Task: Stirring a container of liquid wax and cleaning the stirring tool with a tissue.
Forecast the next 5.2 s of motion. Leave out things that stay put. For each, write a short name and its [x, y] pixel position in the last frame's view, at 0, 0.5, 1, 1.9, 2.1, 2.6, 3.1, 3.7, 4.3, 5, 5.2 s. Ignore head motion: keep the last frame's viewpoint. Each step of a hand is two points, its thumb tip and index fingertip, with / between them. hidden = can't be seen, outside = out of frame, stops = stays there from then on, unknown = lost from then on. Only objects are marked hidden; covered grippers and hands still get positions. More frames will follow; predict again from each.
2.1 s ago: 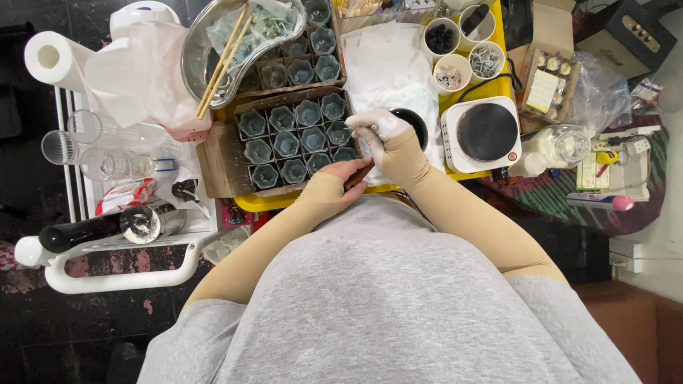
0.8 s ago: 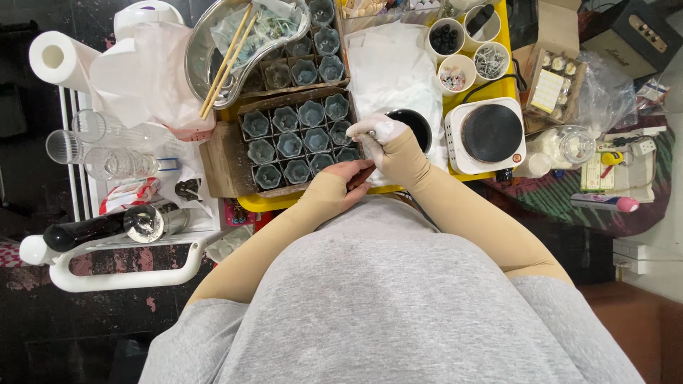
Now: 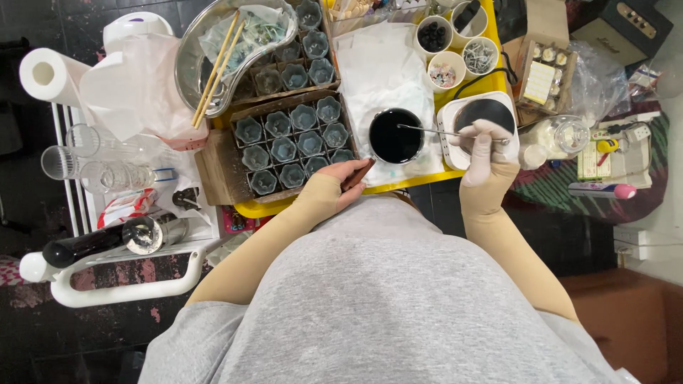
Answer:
thin metal stirring rod: [450, 134] [411, 163] [410, 163] [448, 135] [438, 137] [439, 126] [436, 127] [421, 141] [438, 124] [422, 143] [415, 149]
left hand: [364, 186]/[367, 162] [364, 187]/[368, 162] [363, 187]/[367, 161] [365, 177]/[369, 154] [364, 174]/[366, 152] [359, 175]/[363, 152] [348, 173]/[351, 153] [359, 176]/[358, 155] [357, 176]/[357, 154] [355, 189]/[361, 152] [356, 189]/[359, 151]
right hand: [481, 135]/[476, 126] [411, 161]/[404, 157] [410, 165]/[405, 161] [465, 138]/[458, 136] [444, 140]/[438, 134] [472, 118]/[464, 108] [461, 129]/[454, 120] [431, 133]/[423, 124] [464, 127]/[459, 116] [427, 142]/[419, 134] [423, 150]/[417, 140]

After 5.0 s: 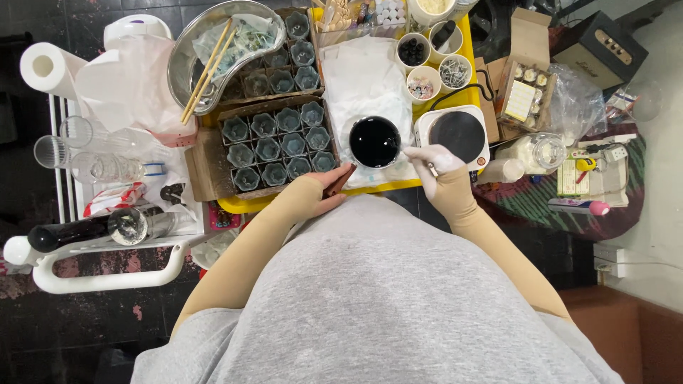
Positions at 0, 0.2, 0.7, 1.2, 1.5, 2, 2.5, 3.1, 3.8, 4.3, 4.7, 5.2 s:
thin metal stirring rod: [411, 159] [404, 164] [415, 145] [429, 128] [421, 130] [344, 157] [342, 153] [345, 145] [354, 138] [358, 134] stops
left hand: [343, 200]/[351, 164] [344, 200]/[349, 163] [343, 201]/[351, 176] [343, 200]/[348, 178] stops
right hand: [415, 159]/[408, 150] [411, 165]/[405, 155] [432, 147]/[432, 130] [455, 125]/[457, 116] [443, 125]/[444, 114] [345, 157]/[341, 154] [342, 154]/[336, 152] [347, 143]/[345, 140] [364, 126]/[362, 123] [370, 122]/[369, 120] [363, 132]/[361, 130] [371, 129]/[370, 127]

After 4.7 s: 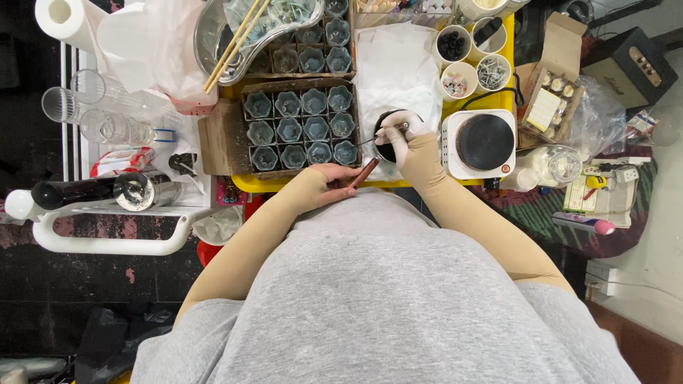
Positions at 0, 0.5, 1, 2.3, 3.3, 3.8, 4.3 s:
thin metal stirring rod: [380, 137] [383, 135] [382, 138] [437, 150] [439, 149] [437, 142] [439, 141]
right hand: [387, 129]/[385, 126] [396, 126]/[395, 124] [392, 129]/[391, 126] [459, 153]/[461, 149] [443, 150]/[439, 143] [444, 147]/[441, 140] [472, 143]/[470, 132]

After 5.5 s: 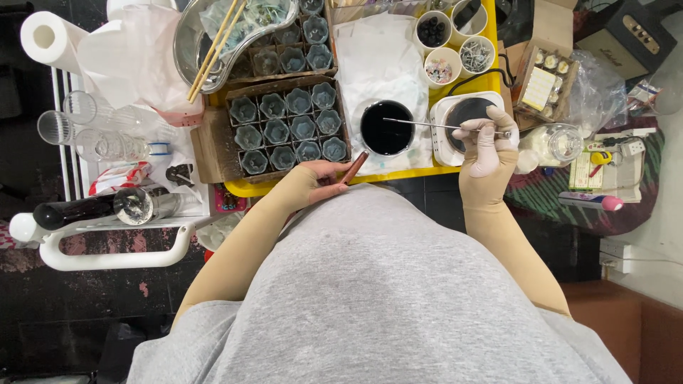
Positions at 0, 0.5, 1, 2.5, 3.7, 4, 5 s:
thin metal stirring rod: [444, 127] [444, 127] [425, 140] [423, 146] [392, 147] [410, 132] [418, 126]
right hand: [489, 125]/[489, 112] [488, 126]/[487, 113] [437, 133]/[433, 123] [427, 145]/[424, 137] [393, 151]/[387, 143] [405, 138]/[398, 129] [436, 124]/[432, 117]

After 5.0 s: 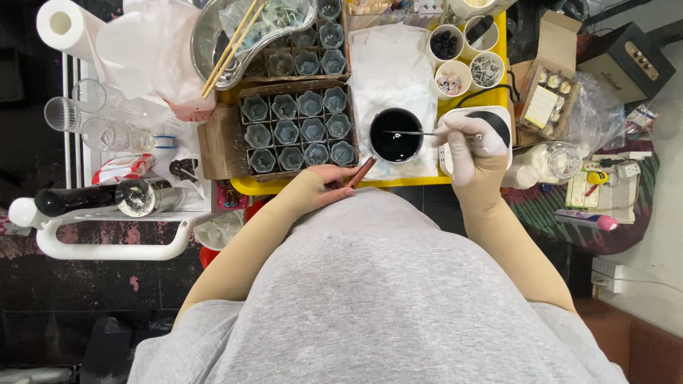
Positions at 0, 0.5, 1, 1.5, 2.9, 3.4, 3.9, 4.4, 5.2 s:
thin metal stirring rod: [431, 133] [335, 147] [336, 148] [350, 127] [355, 129] [358, 129] [405, 123] [410, 161] [428, 143]
right hand: [448, 133]/[445, 126] [330, 149]/[319, 144] [329, 152]/[321, 148] [338, 132]/[333, 127] [344, 133]/[339, 130] [348, 131]/[342, 128] [433, 112]/[432, 106] [418, 161]/[414, 157] [441, 148]/[439, 142]

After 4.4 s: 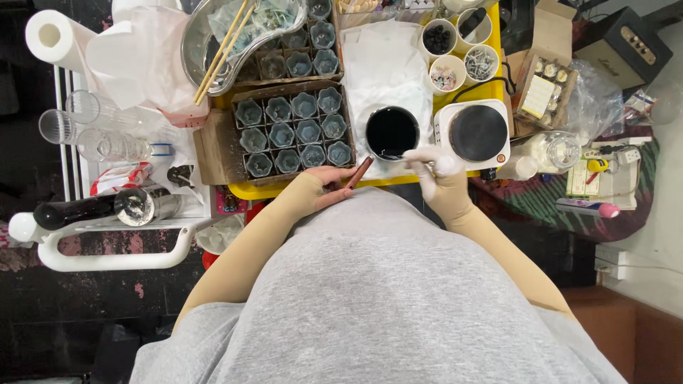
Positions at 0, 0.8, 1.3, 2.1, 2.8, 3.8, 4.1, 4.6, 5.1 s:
thin metal stirring rod: [408, 159] [425, 140] [425, 144] [354, 131] [339, 127] [337, 121] [341, 118] [340, 118] [336, 129]
right hand: [416, 158]/[412, 155] [438, 144]/[436, 138] [432, 146]/[429, 140] [344, 132]/[337, 127] [328, 129]/[322, 127] [326, 126]/[322, 123] [331, 120]/[325, 114] [325, 120]/[319, 110] [319, 129]/[312, 119]

